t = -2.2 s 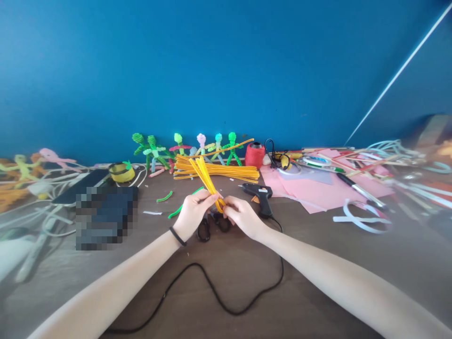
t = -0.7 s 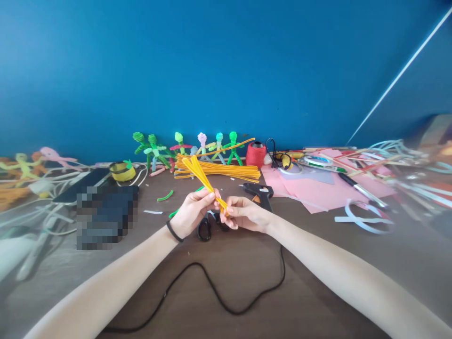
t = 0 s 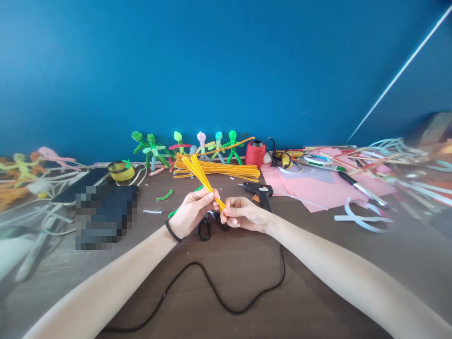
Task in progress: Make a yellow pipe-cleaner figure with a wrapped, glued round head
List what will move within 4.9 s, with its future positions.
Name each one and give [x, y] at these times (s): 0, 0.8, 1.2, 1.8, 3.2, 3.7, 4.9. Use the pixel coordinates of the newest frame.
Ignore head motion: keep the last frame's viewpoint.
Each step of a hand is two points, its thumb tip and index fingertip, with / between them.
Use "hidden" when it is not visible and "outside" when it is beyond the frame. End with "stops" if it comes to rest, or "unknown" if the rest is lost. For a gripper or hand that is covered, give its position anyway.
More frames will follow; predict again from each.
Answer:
left hand: [216, 197]/[218, 199] [218, 199]/[219, 203] [218, 198]/[220, 202] [219, 200]/[221, 204] [220, 196]/[219, 193] [221, 199]/[215, 189] [219, 197]/[216, 194]
right hand: [226, 212]/[230, 213] [225, 218]/[219, 218] [224, 218]/[221, 222] [223, 218]/[225, 221] [220, 208]/[222, 204] [223, 205]/[227, 204] [223, 202]/[228, 201]

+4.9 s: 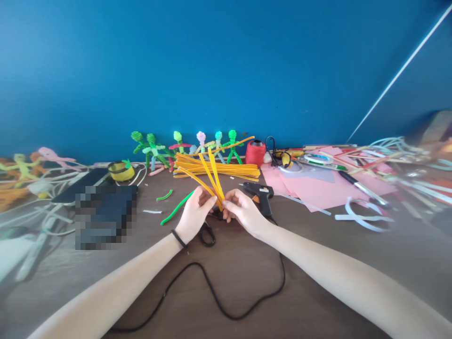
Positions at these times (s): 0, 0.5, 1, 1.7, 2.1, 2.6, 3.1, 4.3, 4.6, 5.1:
small bunch of yellow pipe cleaners: [213, 185] [216, 185] [217, 185] [225, 184] [228, 184] [228, 184] [230, 185] [235, 186] stops
left hand: [218, 197]/[215, 194] [221, 199]/[216, 198] [219, 198]/[216, 198] [219, 200]/[218, 199] [220, 203]/[219, 203] [219, 200]/[215, 200] [219, 200]/[217, 199] [219, 202]/[218, 202] [220, 207]/[219, 203] [223, 207]/[221, 206]

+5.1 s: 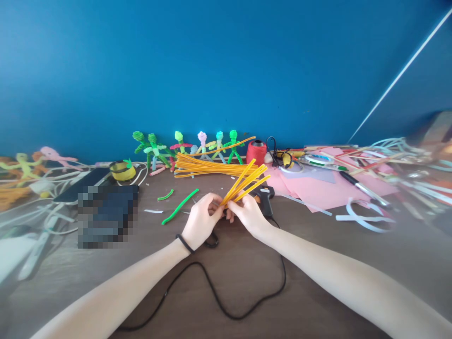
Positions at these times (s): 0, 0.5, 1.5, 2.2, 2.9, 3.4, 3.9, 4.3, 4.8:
small bunch of yellow pipe cleaners: [239, 186] [240, 189] [239, 191] [240, 195] [240, 196] [241, 193] [241, 193] [238, 197] [231, 209]

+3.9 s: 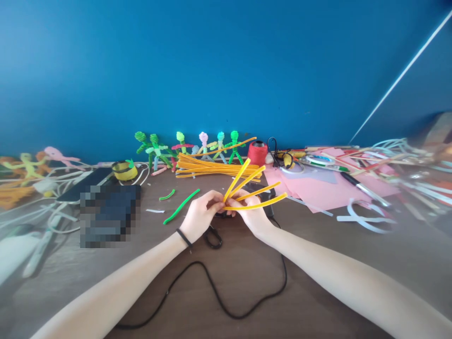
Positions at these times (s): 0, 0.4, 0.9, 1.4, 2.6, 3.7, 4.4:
small bunch of yellow pipe cleaners: [244, 193] [240, 196] [233, 208] [241, 199] [237, 203] [225, 201] [226, 223]
left hand: [224, 205]/[224, 204] [225, 203]/[221, 201] [226, 202]/[225, 199] [224, 201]/[224, 199] [226, 207]/[225, 199] [209, 188]/[209, 185] [218, 195]/[216, 192]
right hand: [227, 199]/[227, 201] [225, 201]/[227, 201] [224, 207]/[222, 209] [225, 201]/[226, 201] [226, 201]/[227, 203] [221, 202]/[221, 191] [214, 208]/[221, 202]

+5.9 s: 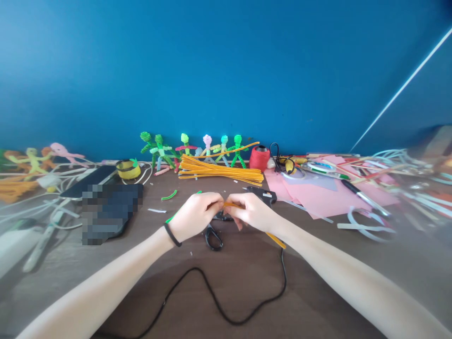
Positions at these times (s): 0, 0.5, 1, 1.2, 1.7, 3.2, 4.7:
small bunch of yellow pipe cleaners: [235, 205] [212, 211] [209, 217] [209, 218] [209, 219] [225, 207] [220, 205]
left hand: [221, 203]/[221, 214] [223, 203]/[222, 213] [226, 202]/[224, 206] stops
right hand: [226, 209]/[229, 217] [228, 207]/[226, 216] [229, 200]/[224, 202] [229, 199]/[227, 200] [233, 201]/[230, 204] [223, 204]/[228, 205] [224, 202]/[227, 205]

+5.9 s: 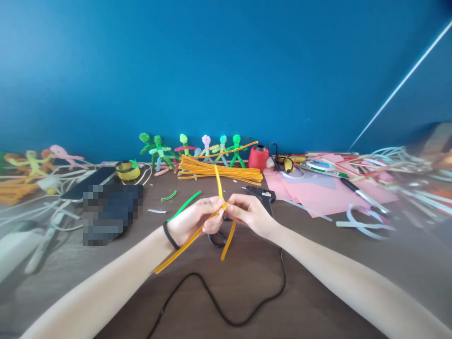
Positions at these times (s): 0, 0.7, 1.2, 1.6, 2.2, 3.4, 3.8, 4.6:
small bunch of yellow pipe cleaners: [222, 208] [227, 202] [228, 208] [226, 208] [225, 209] [221, 209] [214, 208] [204, 213]
left hand: [226, 204]/[219, 215] [218, 202]/[227, 200] [216, 200]/[224, 200] [215, 201]/[220, 213] [224, 198]/[231, 197] [216, 195]/[225, 198] [213, 192]/[214, 202] [216, 191]/[211, 194]

